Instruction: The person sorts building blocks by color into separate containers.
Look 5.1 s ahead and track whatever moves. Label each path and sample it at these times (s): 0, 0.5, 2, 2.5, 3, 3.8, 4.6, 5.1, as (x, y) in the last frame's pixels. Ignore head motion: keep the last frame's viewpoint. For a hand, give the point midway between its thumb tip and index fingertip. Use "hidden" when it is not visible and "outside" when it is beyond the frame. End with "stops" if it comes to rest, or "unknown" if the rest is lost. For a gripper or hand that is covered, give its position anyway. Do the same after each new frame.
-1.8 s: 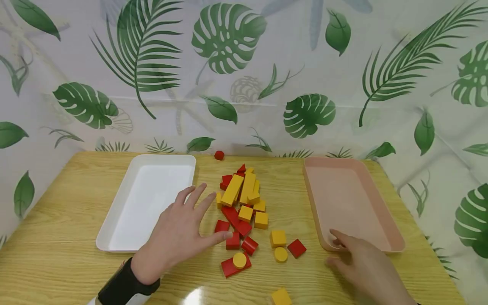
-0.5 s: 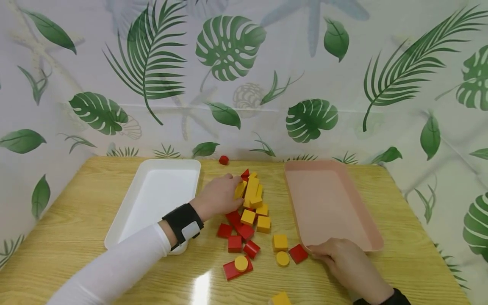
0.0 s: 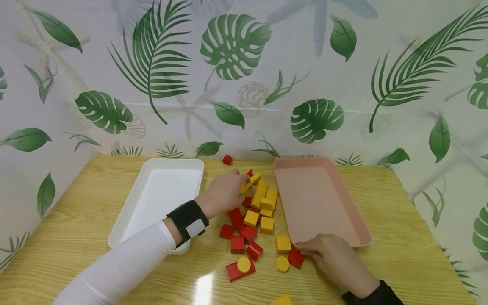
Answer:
long yellow block: (250, 182) (296, 190) (314, 228) stops
small yellow block: (266, 203) hidden hidden (272, 200) (291, 205) hidden (292, 226) (292, 226)
left hand: (255, 185) (299, 190) (284, 184) (281, 198) (297, 208) (303, 228) (278, 186) (272, 192)

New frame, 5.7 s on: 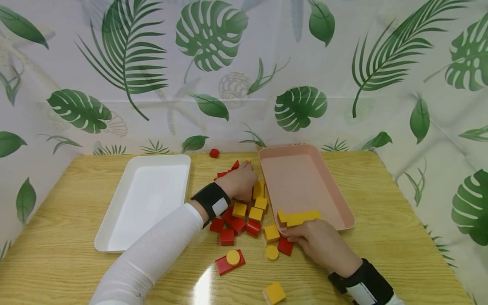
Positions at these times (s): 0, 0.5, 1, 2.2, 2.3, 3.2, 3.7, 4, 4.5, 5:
long yellow block: (249, 174) (264, 179) (285, 186) (293, 196) stops
left hand: (258, 189) (262, 187) (289, 186) (271, 161) (268, 163) (259, 167) (282, 179) (285, 186) (287, 187) (286, 182)

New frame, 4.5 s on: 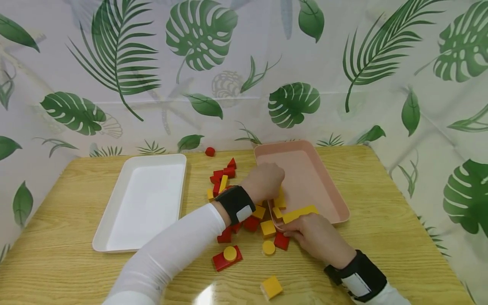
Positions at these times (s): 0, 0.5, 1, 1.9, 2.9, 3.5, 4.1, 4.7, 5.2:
yellow rectangular block: (254, 185) (254, 185) (254, 185) (266, 183) hidden (293, 200) stops
yellow cube: (256, 200) (256, 200) (256, 200) (256, 200) (256, 200) (256, 200) (259, 204) (262, 207) (273, 191)
left hand: (282, 184) (281, 179) (267, 180) (273, 182) (305, 192) (293, 192) (275, 202) (270, 207) (279, 191)

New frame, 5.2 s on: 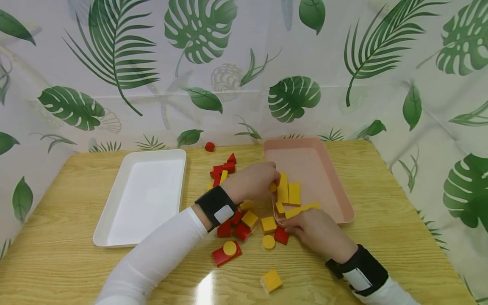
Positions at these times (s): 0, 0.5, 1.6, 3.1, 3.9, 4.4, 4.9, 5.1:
yellow cube: (273, 186) (294, 182) stops
small yellow square block: (246, 205) (246, 205) (246, 205) (253, 203) hidden hidden hidden (284, 209)
left hand: (279, 186) (298, 178) (287, 180) (265, 202) (295, 207) (294, 211) (294, 209) (290, 206)

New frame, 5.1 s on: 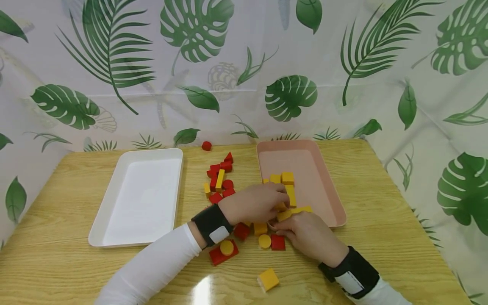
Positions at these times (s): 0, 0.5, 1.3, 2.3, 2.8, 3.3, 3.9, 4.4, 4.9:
pink tray: (300, 184) (299, 184) (299, 187) (294, 202) (294, 201) (302, 193) (306, 188) (304, 196) (301, 201)
yellow cube: hidden hidden (246, 221) (265, 180) (262, 184) (265, 176) stops
yellow cube: (260, 228) (260, 228) (260, 228) (260, 228) (260, 228) (260, 228) (251, 236) (259, 204) (279, 176)
red square block: (278, 242) (278, 242) (278, 246) (281, 266) stops
left hand: (287, 205) (268, 208) (259, 220) (274, 183) (272, 185) (267, 199) (263, 233) (271, 204) (289, 179)
right hand: (280, 225) (279, 224) (279, 231) (276, 251) (276, 251) (284, 238) (288, 233) (284, 244) (281, 250)

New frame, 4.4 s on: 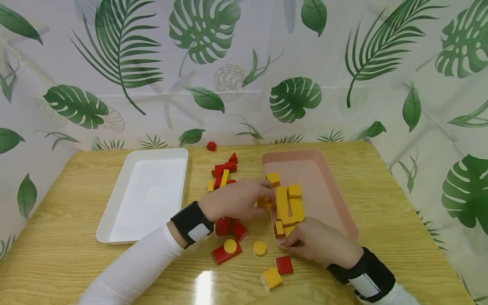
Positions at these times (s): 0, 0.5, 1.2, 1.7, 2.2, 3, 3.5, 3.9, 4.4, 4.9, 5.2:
yellow cube: (264, 202) (283, 176) stops
yellow round block: (230, 246) (230, 246) (230, 246) (230, 246) (231, 250) (301, 203) (306, 205) (309, 207) (314, 210) stops
red cylinder block: (239, 230) (239, 230) (250, 220) (259, 208) stops
left hand: (275, 204) (293, 180) (292, 181) (260, 219) (244, 248) (306, 201) (321, 206) (323, 205) (316, 211) (289, 280) (283, 280)

